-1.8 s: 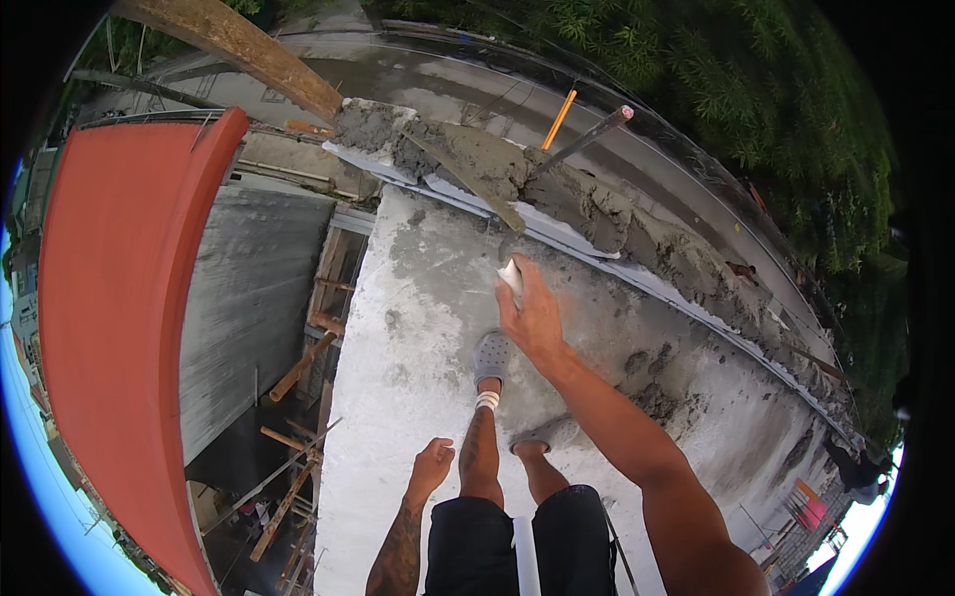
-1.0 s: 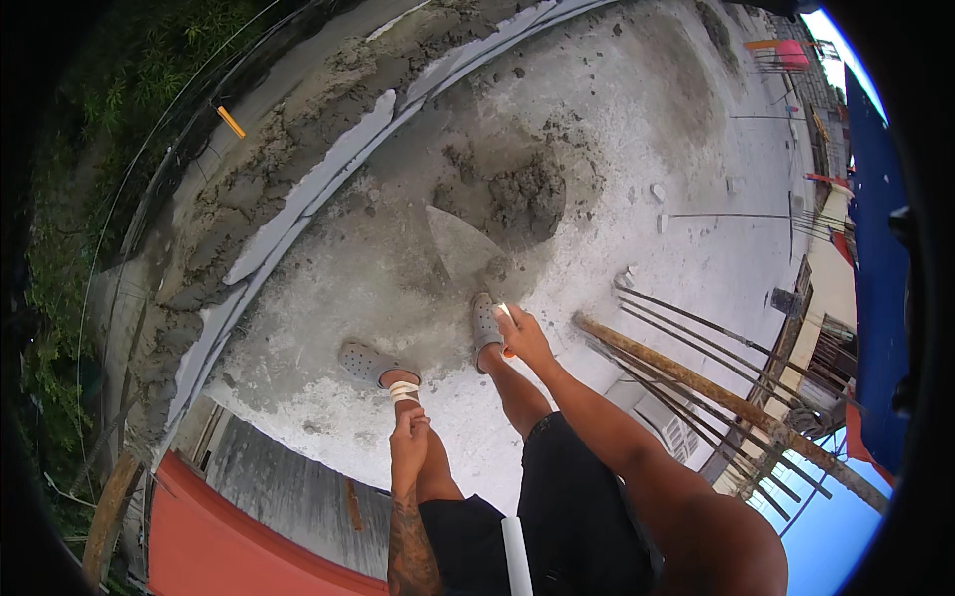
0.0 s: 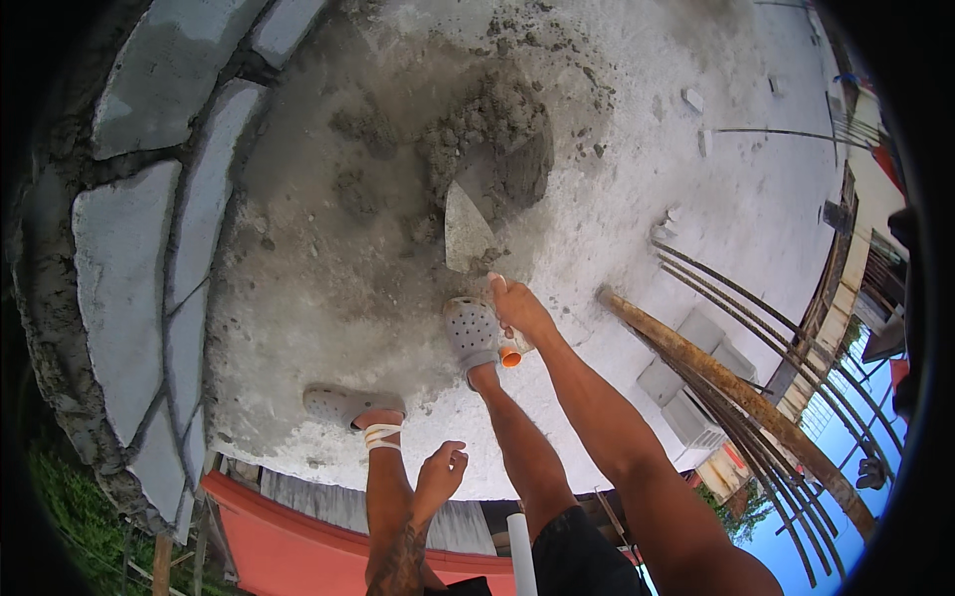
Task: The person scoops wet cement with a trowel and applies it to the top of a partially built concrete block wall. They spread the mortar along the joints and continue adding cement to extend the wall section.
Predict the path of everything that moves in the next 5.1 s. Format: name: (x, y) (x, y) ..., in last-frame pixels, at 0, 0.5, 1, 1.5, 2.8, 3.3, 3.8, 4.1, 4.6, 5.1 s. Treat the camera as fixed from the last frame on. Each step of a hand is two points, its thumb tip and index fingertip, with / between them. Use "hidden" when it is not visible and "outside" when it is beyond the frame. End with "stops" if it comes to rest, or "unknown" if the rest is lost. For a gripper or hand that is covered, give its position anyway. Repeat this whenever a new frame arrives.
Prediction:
steel trowel with white handle: (473, 241) (476, 241) (415, 201) (422, 225) (468, 189) (520, 173) (275, 420) (184, 533) (158, 532) (181, 540)
left hand: (464, 456)/(461, 446) (460, 447)/(457, 436) (435, 440)/(432, 430) (448, 440)/(444, 429) (443, 437)/(443, 427) (455, 442)/(451, 430) (399, 481)/(397, 470) (378, 508)/(379, 499) (392, 517)/(393, 508) (361, 518)/(361, 508)
right hand: (495, 273)/(496, 308) (497, 293)/(511, 302) (437, 226)/(446, 240) (441, 274)/(456, 272) (484, 225)/(496, 226) (545, 219)/(559, 211) (307, 441)/(311, 404) (181, 538)/(178, 517) (160, 525)/(151, 526) (230, 569)/(204, 551)

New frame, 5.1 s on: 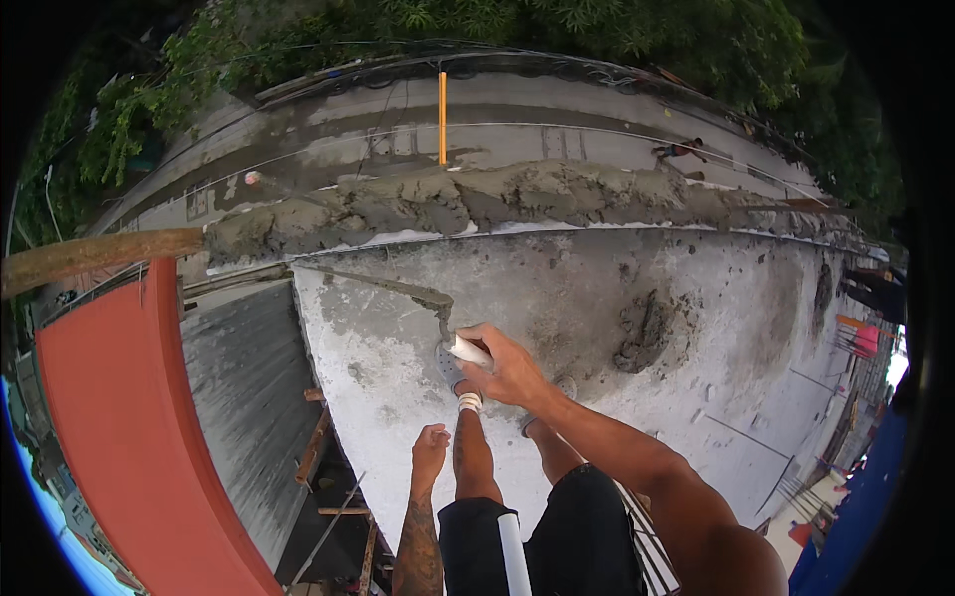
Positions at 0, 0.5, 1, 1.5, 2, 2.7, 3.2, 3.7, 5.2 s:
steel trowel with white handle: (418, 297) (681, 374) (624, 381) (647, 338) (621, 388) (642, 341) (577, 359) (256, 242) (267, 267)
left hand: (442, 434)/(442, 429) (524, 429)/(523, 424) (513, 446)/(509, 441) (521, 438)/(517, 435) (533, 438)/(529, 434) (532, 436)/(530, 431) (515, 434)/(510, 429) (417, 454)/(416, 451) (431, 472)/(433, 465)
right hand: (468, 364)/(466, 332) (653, 388)/(657, 390) (620, 389)/(607, 394) (631, 356)/(623, 364) (614, 405)/(598, 415) (642, 365)/(630, 378) (610, 383)/(618, 390) (294, 257)/(314, 250) (297, 302)/(313, 288)

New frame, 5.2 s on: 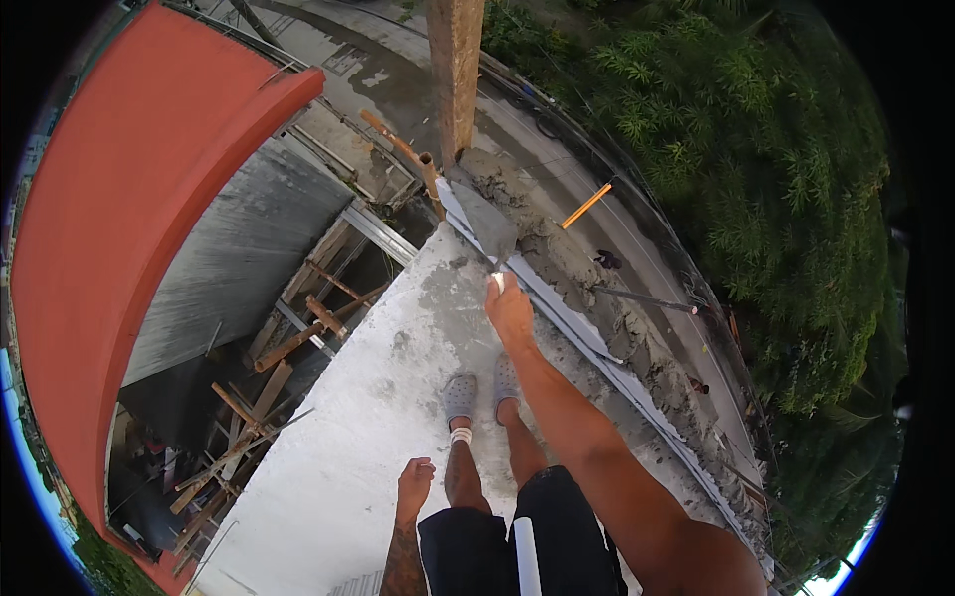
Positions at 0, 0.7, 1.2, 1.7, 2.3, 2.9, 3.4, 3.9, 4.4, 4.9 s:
steel trowel with white handle: (489, 234) (556, 346) outside (618, 586) outside outside outside outside outside outside
left hand: (424, 467)/(426, 461) (391, 461)/(391, 458) (465, 405)/(454, 404) (656, 474)/(655, 450) (658, 502)/(652, 497) (685, 539)/(679, 538) outside (721, 560)/(719, 562) (725, 576)/(723, 573) outside
right hand: (489, 283)/(502, 284) (546, 405)/(557, 397) outside (602, 582)/(591, 577) outside outside outside outside outside outside

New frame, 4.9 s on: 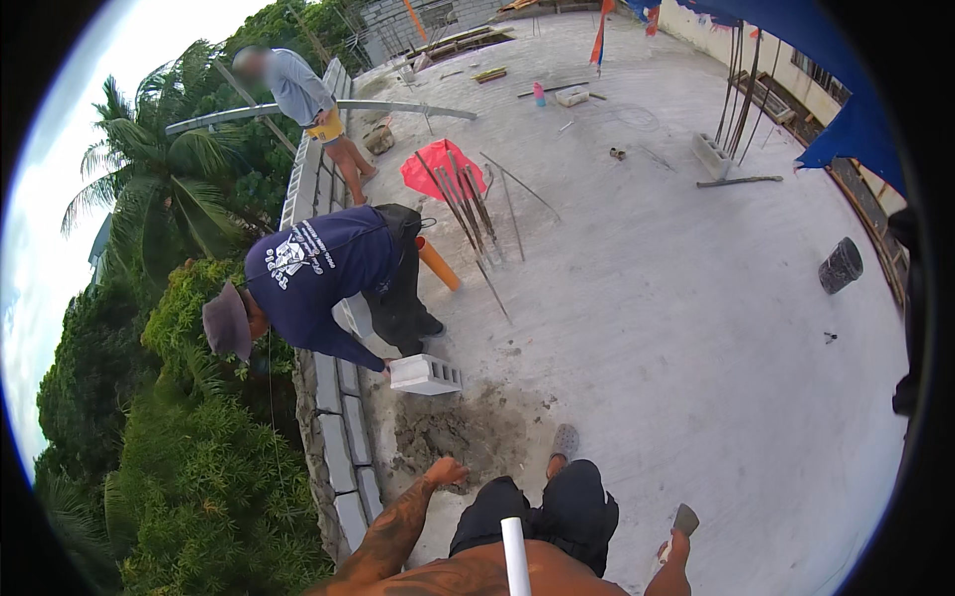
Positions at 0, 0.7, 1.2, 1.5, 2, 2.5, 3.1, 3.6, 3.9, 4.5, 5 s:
steel trowel with white handle: (683, 523) (700, 297) (699, 220) (644, 91) (616, 110) (546, 64) (496, 51) (458, 55) (402, 58) (390, 76) (379, 80)
left hand: (467, 463)/(459, 474) (558, 253)/(548, 263) (546, 222)/(548, 232) (564, 204)/(571, 213) (497, 126)/(502, 132) (492, 118)/(492, 123) (447, 85)/(452, 88) (419, 86)/(419, 90) (403, 96)/(404, 101) (401, 124)/(403, 136) (393, 128)/(393, 129)
right hand: (675, 529)/(674, 531) (698, 313)/(700, 322) (697, 222)/(702, 227) (650, 103)/(654, 107) (623, 110)/(630, 112) (550, 62)/(554, 61) (501, 49)/(504, 49) (463, 53)/(466, 52) (410, 55)/(413, 55) (395, 64)/(398, 61) (381, 71)/(383, 69)

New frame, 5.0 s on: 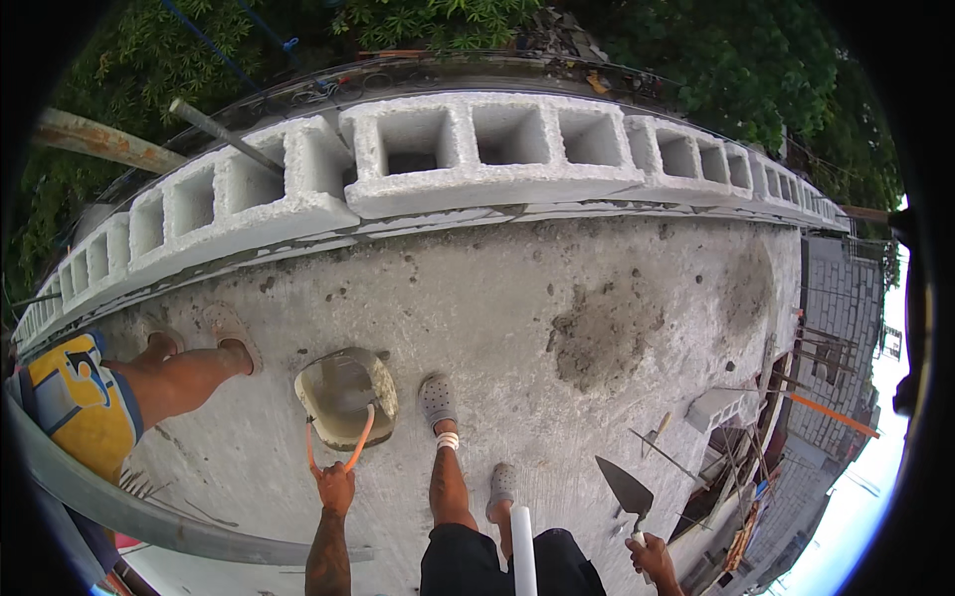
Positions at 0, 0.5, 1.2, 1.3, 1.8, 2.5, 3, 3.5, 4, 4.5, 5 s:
steel trowel with white handle: (630, 495) (658, 522) (685, 458) (699, 452) (734, 429) (763, 378) (735, 363) (732, 350) (738, 347) (737, 349) (711, 407)
plastic bucket with orange handle: (346, 399) (368, 389) (652, 301) (702, 300) (818, 330) (839, 351) (803, 332) (796, 319) (797, 317) (797, 307) (757, 279)
left hand: (352, 472)/(343, 471) (362, 418)/(353, 414) (690, 329)/(673, 322) (743, 325)/(731, 315) (840, 340)/(837, 329) (857, 363)/(856, 356) (821, 346)/(821, 342) (814, 335)/(816, 332) (813, 329)/(813, 324) (815, 316)/(815, 310) (770, 297)/(767, 288)
right hand: (628, 542)/(631, 549) (634, 555)/(631, 566) (660, 491)/(652, 503) (676, 480)/(668, 492) (731, 412)/(727, 415) (765, 367)/(764, 356) (739, 350)/(736, 340) (735, 336)/(732, 326) (740, 336)/(737, 326) (741, 341)/(731, 337) (710, 412)/(707, 415)

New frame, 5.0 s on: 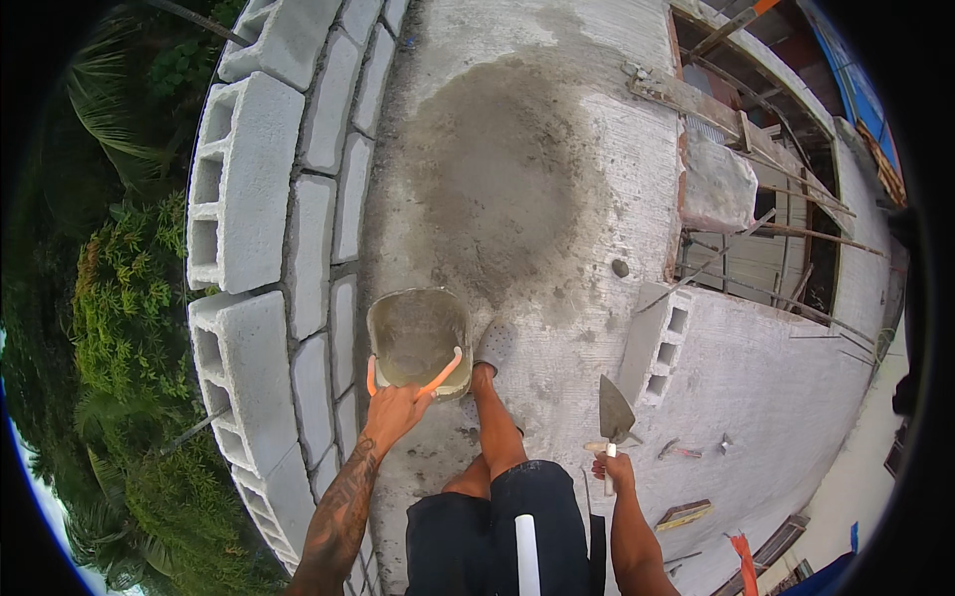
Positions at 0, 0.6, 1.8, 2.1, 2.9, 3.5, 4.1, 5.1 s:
steel trowel with white handle: (613, 417) (596, 367) hidden hidden hidden hidden hidden hidden
plastic bucket with orange handle: (419, 343) (400, 400) (392, 406) stops
left hand: (430, 397)/(412, 401) (412, 444)/(401, 445) (453, 449)/(461, 461) (414, 392)/(424, 402) (303, 317)/(324, 326) (262, 278)/(283, 290) (348, 360)/(386, 362) (310, 387)/(341, 387)
right hand: (596, 454)/(596, 458) (602, 386)/(607, 403) (692, 332)/(699, 341) (640, 200)/(646, 220) (444, 37)/(472, 49) (231, 49)/(243, 62) outside/(388, 3) (369, 78)/(376, 87)

